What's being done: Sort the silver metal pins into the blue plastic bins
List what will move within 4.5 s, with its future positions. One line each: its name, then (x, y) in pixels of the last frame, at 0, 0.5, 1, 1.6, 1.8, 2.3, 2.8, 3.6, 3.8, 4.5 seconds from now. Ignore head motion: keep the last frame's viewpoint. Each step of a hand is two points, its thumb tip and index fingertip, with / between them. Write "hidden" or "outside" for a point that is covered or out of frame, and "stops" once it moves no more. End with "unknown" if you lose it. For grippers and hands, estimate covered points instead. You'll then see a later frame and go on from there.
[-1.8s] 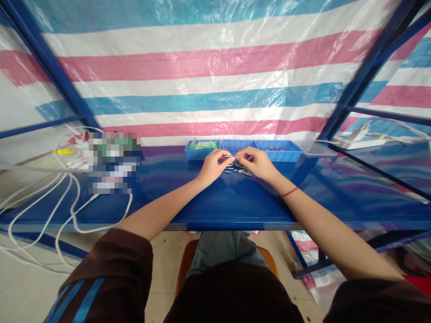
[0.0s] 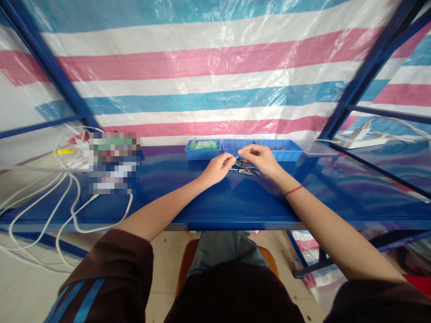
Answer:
silver metal pin: (236, 158) (234, 158) (258, 137) hidden hidden hidden hidden hidden hidden hidden
silver metal pin: hidden hidden hidden hidden hidden (232, 157) (238, 160) (248, 143) (274, 137) hidden
left hand: (235, 160)/(235, 161) (234, 160)/(233, 160) (237, 168)/(238, 159) (235, 171)/(234, 172) (234, 170)/(232, 171) (228, 153)/(228, 155) (237, 163)/(237, 163) (233, 163)/(235, 158) (231, 166)/(234, 163) (235, 171)/(234, 161)
right hand: (237, 153)/(240, 156) (234, 158)/(236, 158) (254, 142)/(257, 147) (252, 145)/(253, 149) (245, 154)/(244, 156) (235, 161)/(235, 163) (237, 155)/(237, 159) (247, 147)/(249, 154) (272, 134)/(269, 143) (239, 170)/(243, 163)

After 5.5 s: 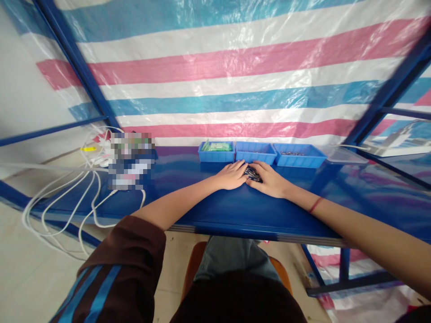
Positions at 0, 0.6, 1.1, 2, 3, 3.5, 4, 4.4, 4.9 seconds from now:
pile of silver metal pins: (253, 174) (252, 174) (252, 173) (264, 183) stops
left hand: (248, 176)/(249, 164) (249, 175)/(249, 171) (248, 172)/(247, 173) (252, 166)/(253, 165) (253, 164)/(251, 162) (256, 182)/(255, 168) (253, 179)/(253, 179) (250, 167)/(250, 169) (253, 163)/(254, 164)
right hand: (247, 181)/(247, 166) (251, 178)/(248, 175) (250, 172)/(245, 173) (250, 169)/(251, 163) (256, 164)/(252, 164) unknown

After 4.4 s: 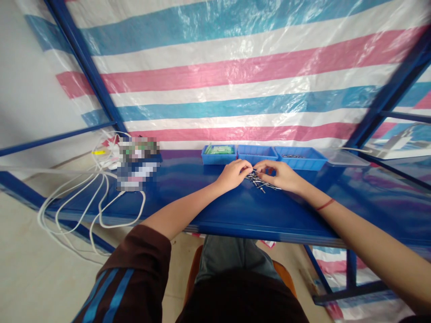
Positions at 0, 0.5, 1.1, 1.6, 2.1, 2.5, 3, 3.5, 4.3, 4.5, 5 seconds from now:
silver metal pin: (254, 170) (257, 167) (273, 150) hidden hidden hidden hidden hidden hidden hidden hidden
silver metal pin: hidden hidden hidden hidden hidden hidden (253, 170) (255, 168) (285, 145) (301, 156) hidden
left hand: (252, 169)/(252, 171) (255, 166)/(255, 166) (256, 175)/(255, 169) (253, 179)/(255, 177) (249, 175)/(250, 177) (250, 176)/(249, 178) (251, 171)/(251, 171) (255, 171)/(256, 171) (258, 180)/(255, 165) (259, 183)/(255, 170) (259, 188)/(253, 170)
right hand: (258, 174)/(253, 172) (256, 171)/(253, 172) (274, 153)/(273, 155) (298, 152)/(298, 148) (255, 180)/(253, 181) (255, 177)/(254, 181) (255, 171)/(254, 173) (256, 167)/(256, 169) (289, 151)/(287, 154) (307, 153)/(309, 156) (259, 195)/(250, 170)

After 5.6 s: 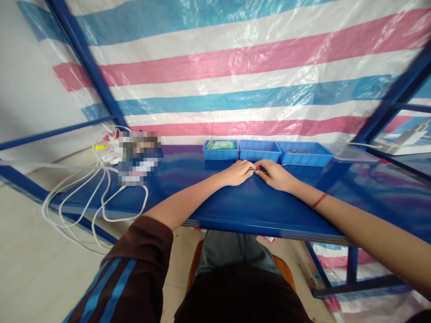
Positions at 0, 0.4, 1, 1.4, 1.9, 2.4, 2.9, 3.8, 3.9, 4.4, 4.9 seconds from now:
silver metal pin: hidden hidden (256, 163) (258, 159) (306, 140) hidden hidden hidden hidden hidden hidden
left hand: (252, 173)/(255, 171) (252, 168)/(253, 168) (256, 162)/(256, 164) (255, 161)/(256, 161) (260, 177)/(257, 167) (257, 182)/(255, 166) (257, 177)/(257, 168) (254, 166)/(256, 164) (255, 165)/(256, 165) stops
right hand: (256, 171)/(253, 171) (257, 167)/(254, 168) (255, 166)/(254, 169) (258, 160)/(258, 160) (307, 143)/(304, 140) (262, 177)/(265, 165) (256, 172)/(256, 171) (258, 163)/(256, 166) (258, 164)/(255, 166) (258, 163)/(257, 168) (263, 156)/(263, 159)

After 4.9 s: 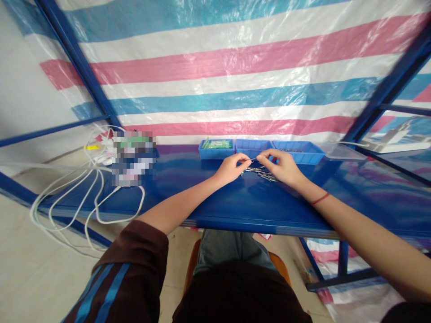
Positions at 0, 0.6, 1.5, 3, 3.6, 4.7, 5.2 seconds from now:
silver metal pin: (254, 159) (287, 147) hidden hidden hidden hidden hidden
silver metal pin: hidden hidden hidden (255, 157) (310, 144) hidden hidden
left hand: (250, 162)/(250, 163) (250, 174)/(250, 165) (250, 174)/(249, 166) (251, 160)/(251, 160) (253, 175)/(251, 166) (246, 172)/(251, 168) (248, 172)/(251, 167)
right hand: (258, 156)/(258, 158) (288, 147)/(290, 145) (258, 165)/(257, 166) (259, 156)/(260, 157) (311, 144)/(313, 141) (253, 170)/(253, 171) (258, 165)/(255, 167)

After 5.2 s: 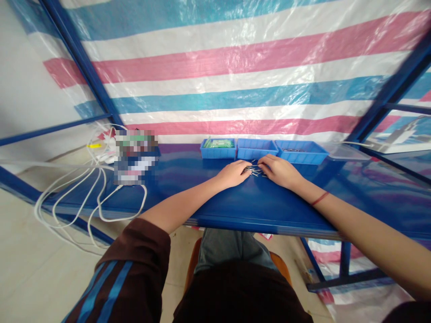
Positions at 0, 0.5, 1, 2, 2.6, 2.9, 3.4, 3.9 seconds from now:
silver metal pin: hidden (255, 159) (256, 158) (302, 144) hidden hidden hidden hidden
left hand: (250, 171)/(253, 166) (254, 160)/(253, 161) (253, 158)/(254, 157) (255, 176)/(255, 172) (249, 171)/(257, 170) (250, 172)/(256, 168) (256, 172)/(256, 166) (256, 166)/(256, 163)
right hand: (260, 165)/(257, 166) (256, 160)/(253, 161) (256, 159)/(255, 164) (301, 146)/(300, 144) (258, 174)/(254, 172) (259, 169)/(255, 171) (257, 164)/(255, 164) (256, 160)/(252, 160)

